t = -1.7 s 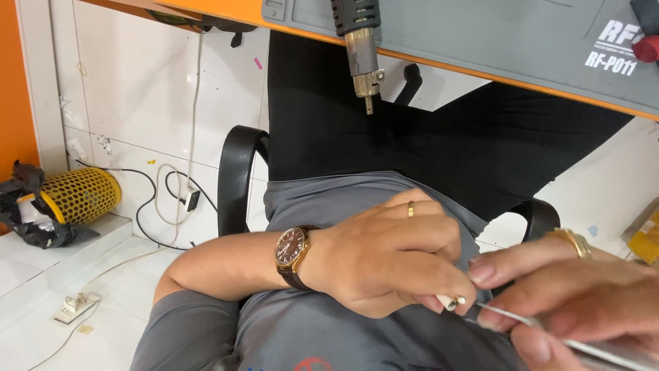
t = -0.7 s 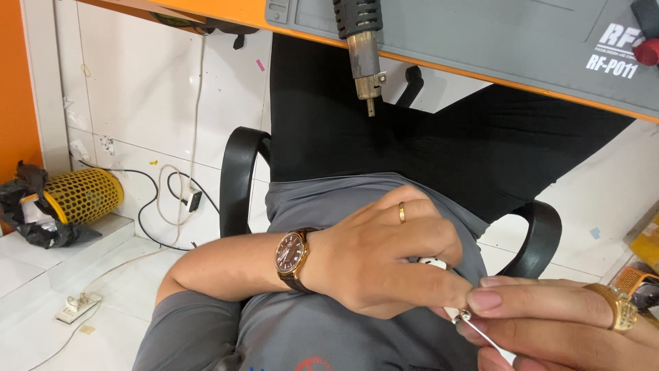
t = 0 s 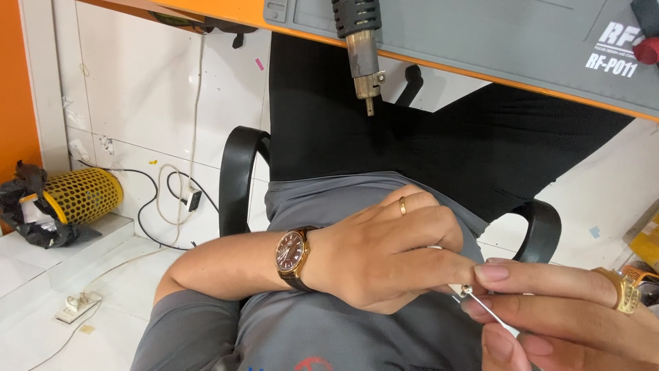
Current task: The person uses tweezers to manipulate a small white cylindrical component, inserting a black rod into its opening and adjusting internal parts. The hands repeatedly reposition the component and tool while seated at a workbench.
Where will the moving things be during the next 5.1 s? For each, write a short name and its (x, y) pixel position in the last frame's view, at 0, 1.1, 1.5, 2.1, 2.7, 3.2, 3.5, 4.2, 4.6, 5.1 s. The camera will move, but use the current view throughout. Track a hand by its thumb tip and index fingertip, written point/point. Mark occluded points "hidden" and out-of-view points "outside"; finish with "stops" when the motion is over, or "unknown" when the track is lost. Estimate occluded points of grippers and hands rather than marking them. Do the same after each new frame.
white earbud with open stem: (458, 290) (460, 269) (447, 266) (419, 257) (419, 260) (415, 258) (417, 258) (425, 254) (443, 251) (444, 250)
metal tweezers: (518, 338) (535, 343) (562, 320) (517, 266) (516, 264) (516, 265) (515, 263) (561, 295) (537, 329) (549, 338)
black cylindrical battery: hidden hidden hidden (430, 251) (431, 253) (432, 253) (433, 254) (446, 261) (459, 258) (470, 265)
left hand: (454, 265)/(469, 277) (448, 244)/(449, 262) (430, 246)/(438, 268) (387, 256)/(400, 272) (388, 259)/(399, 275) (383, 257)/(395, 274) (389, 255)/(399, 273) (415, 251)/(413, 257) (410, 221)/(435, 237) (421, 222)/(441, 229)
right hand: (500, 301)/(505, 343) (489, 308)/(509, 302) (479, 284)/(505, 293) (437, 255)/(468, 264) (438, 257)/(466, 266) (444, 260)/(471, 267) (448, 258)/(473, 265) (485, 262)/(505, 270) (461, 278)/(476, 248) (474, 266)/(484, 261)

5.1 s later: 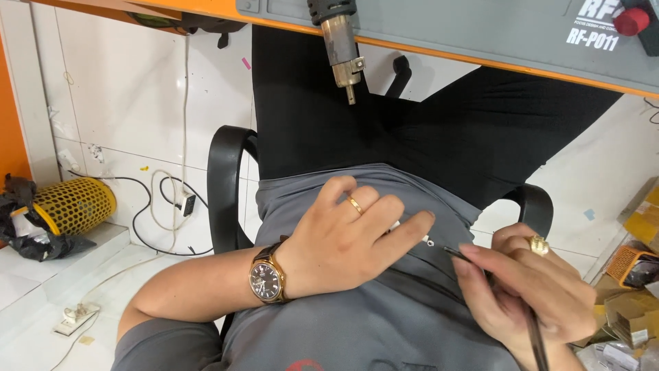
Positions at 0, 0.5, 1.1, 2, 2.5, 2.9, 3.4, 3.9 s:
white earbud with open stem: (425, 239) (424, 237) (423, 243) (427, 244) (427, 250) (426, 256) (429, 259) (410, 242)
metal tweezers: (530, 319) (567, 315) (568, 315) (570, 314) (570, 314) (568, 313) (567, 313) (624, 123)
black cylindrical battery: (453, 253) (484, 258) (481, 256) (480, 256) (483, 256) (483, 255) (481, 253) (574, 104)
left hand: (401, 213)/(422, 218) (425, 231)/(453, 228) (427, 232)/(463, 238) (433, 244)/(465, 241) (431, 246)/(465, 245) (423, 237)/(463, 249) (410, 226)/(462, 243) (424, 248)/(412, 239)
right hand: (457, 254)/(466, 248) (478, 253)/(496, 251) (478, 251)/(496, 245) (477, 254)/(489, 244) (474, 246)/(489, 244) (470, 248)/(488, 244) (470, 249)/(484, 244) (585, 108)/(591, 100)

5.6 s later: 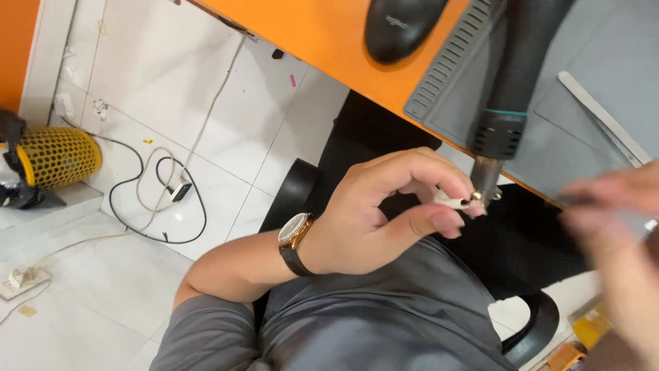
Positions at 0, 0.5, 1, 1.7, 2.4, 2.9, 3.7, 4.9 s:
white earbud with open stem: (451, 201) (490, 297) (494, 302) (487, 310) (484, 335) (485, 355) (488, 340) (485, 289)
black cylindrical battery: (575, 199) (522, 309) (538, 339) (527, 340) (516, 347) outside (529, 339) (546, 336)
left hand: (457, 213)/(462, 199) (513, 324)/(504, 300) (515, 331)/(491, 301) (510, 339)/(491, 314) (507, 343)/(503, 341) (505, 358)/(506, 359) (510, 341)/(514, 343) (514, 324)/(487, 296)
right hand: (578, 207)/(583, 193) (515, 305)/(564, 325) (561, 340)/(560, 329) (532, 330)/(547, 340) (517, 351)/outside (530, 353)/(541, 348) (541, 324)/(551, 337) (581, 361)/(590, 334)

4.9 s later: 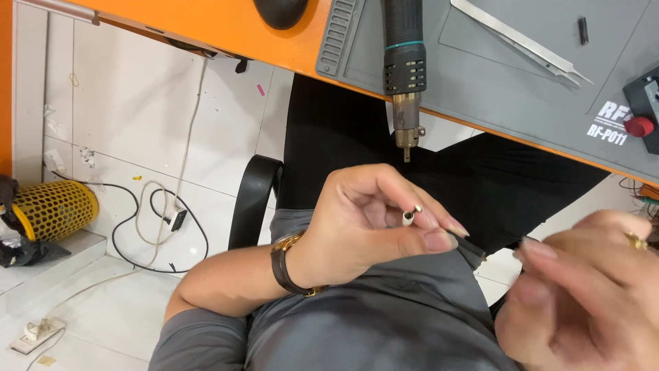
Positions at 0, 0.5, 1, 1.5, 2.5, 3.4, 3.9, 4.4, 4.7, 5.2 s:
white earbud with open stem: (409, 217) (428, 225) (446, 230) (466, 265) (466, 266) (470, 269) stops
black cylindrical battery: (470, 247) (481, 255) (525, 274) (510, 294) (487, 279) (487, 280) (488, 288) (482, 293) (480, 290) hidden
left hand: (443, 245)/(409, 222) (453, 259)/(440, 231) (424, 229)/(460, 227) (466, 270)/(478, 255) (454, 252)/(472, 254) (465, 261)/(473, 258) (469, 275)/(475, 263) (467, 276)/(474, 268) (466, 276)/(474, 267) (468, 268)/(475, 260)
right hand: (527, 273)/(532, 245) (477, 254)/(503, 245) (509, 272)/(527, 271) (508, 290)/(528, 287) (474, 277)/(508, 284) (480, 284)/(505, 276) (497, 301)/(541, 296) (480, 305)/(499, 304) (474, 307)/(496, 296) (467, 291)/(484, 283)

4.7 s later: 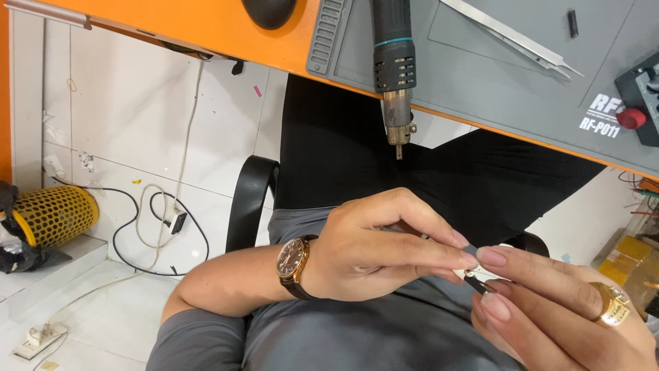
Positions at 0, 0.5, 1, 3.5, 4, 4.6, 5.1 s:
white earbud with open stem: (461, 272) (463, 269) (460, 264) (213, 127) (254, 118) (405, 174) (458, 227)
metal tweezers: (511, 36) (511, 36) (511, 36) (511, 36) (511, 36) (625, 189) (547, 307)
left hand: (462, 271)/(469, 261) (464, 262)/(470, 255) (461, 274)/(465, 259) (222, 135)/(215, 125) (259, 120)/(261, 120) (402, 169)/(410, 170) (446, 210)/(459, 207)
right hand: (471, 302)/(492, 290) (464, 286)/(480, 277) (497, 303)/(511, 298) unknown

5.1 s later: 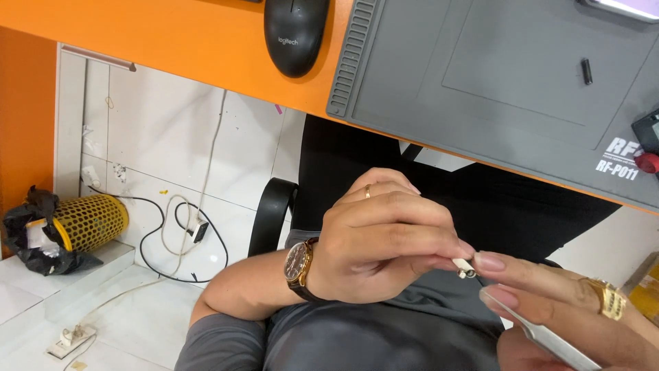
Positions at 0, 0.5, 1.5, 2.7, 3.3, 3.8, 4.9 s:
white earbud with open stem: (463, 267) (462, 273) (470, 259) (470, 266) (469, 263) (481, 269) (479, 274)
metal tweezers: (551, 341) (542, 337) (551, 337) (505, 335) (521, 339) (578, 302) (575, 303)
left hand: (453, 251)/(465, 248) (447, 252)/(464, 251) (460, 264)/(467, 249) (463, 269)/(473, 260) (462, 266)/(469, 256) (471, 270)/(478, 265) (471, 275)/(475, 271)
right hand: (528, 346)/(492, 281) (535, 327)/(489, 276) (555, 322)/(500, 274) (512, 315)/(490, 282) (521, 336)/(487, 290) (623, 338)/(562, 297) (620, 340)/(586, 295)

